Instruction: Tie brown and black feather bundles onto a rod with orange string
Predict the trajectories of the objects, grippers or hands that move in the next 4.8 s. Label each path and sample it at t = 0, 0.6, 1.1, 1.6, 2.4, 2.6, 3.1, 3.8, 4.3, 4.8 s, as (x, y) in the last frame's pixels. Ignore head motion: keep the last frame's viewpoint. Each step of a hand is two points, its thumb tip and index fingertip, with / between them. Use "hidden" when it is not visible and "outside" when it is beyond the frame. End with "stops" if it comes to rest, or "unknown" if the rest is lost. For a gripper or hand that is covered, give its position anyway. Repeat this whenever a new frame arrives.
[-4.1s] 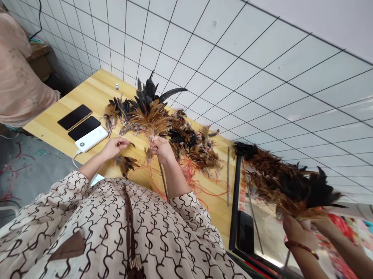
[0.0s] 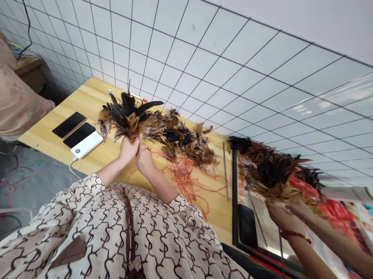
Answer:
rod with brown and black feathers: (132, 124) (152, 125) (163, 125) (162, 125) (157, 122) (155, 123) (154, 125) (149, 119) (133, 120) (123, 117)
left hand: (140, 133)/(140, 135) (148, 148)/(144, 142) (118, 142)/(119, 142) (123, 140)/(117, 142) (155, 136)/(150, 142) (154, 137)/(150, 144) (154, 139)/(150, 144) (146, 137)/(148, 142) (142, 135)/(142, 141) (135, 132)/(135, 137)
right hand: (136, 151)/(133, 149) (148, 141)/(152, 147) (158, 140)/(164, 146) (156, 141)/(164, 147) (153, 141)/(157, 146) (152, 142)/(155, 147) (152, 143)/(155, 147) (146, 137)/(150, 144) (140, 140)/(141, 140) (134, 137)/(136, 136)

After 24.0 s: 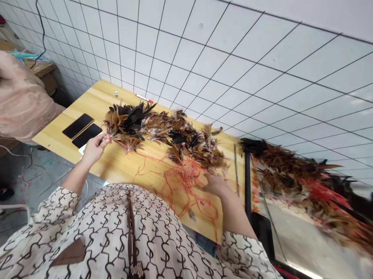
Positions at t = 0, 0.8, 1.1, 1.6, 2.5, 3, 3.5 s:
rod with brown and black feathers: (119, 124) (147, 136) (154, 148) (160, 149) (166, 158) (123, 113) (135, 123)
orange string: (160, 160) (137, 156) (140, 161) (140, 157) (146, 162) (148, 164) (141, 171)
left hand: (109, 140)/(111, 139) (133, 153)/(133, 152) (137, 160)/(135, 161) (138, 160)/(135, 158) (143, 162)/(143, 162) (117, 132)/(115, 142) (128, 138)/(125, 147)
right hand: (201, 185)/(200, 178) (139, 155)/(134, 165) (136, 155)/(137, 167) (136, 151)/(139, 160) unknown

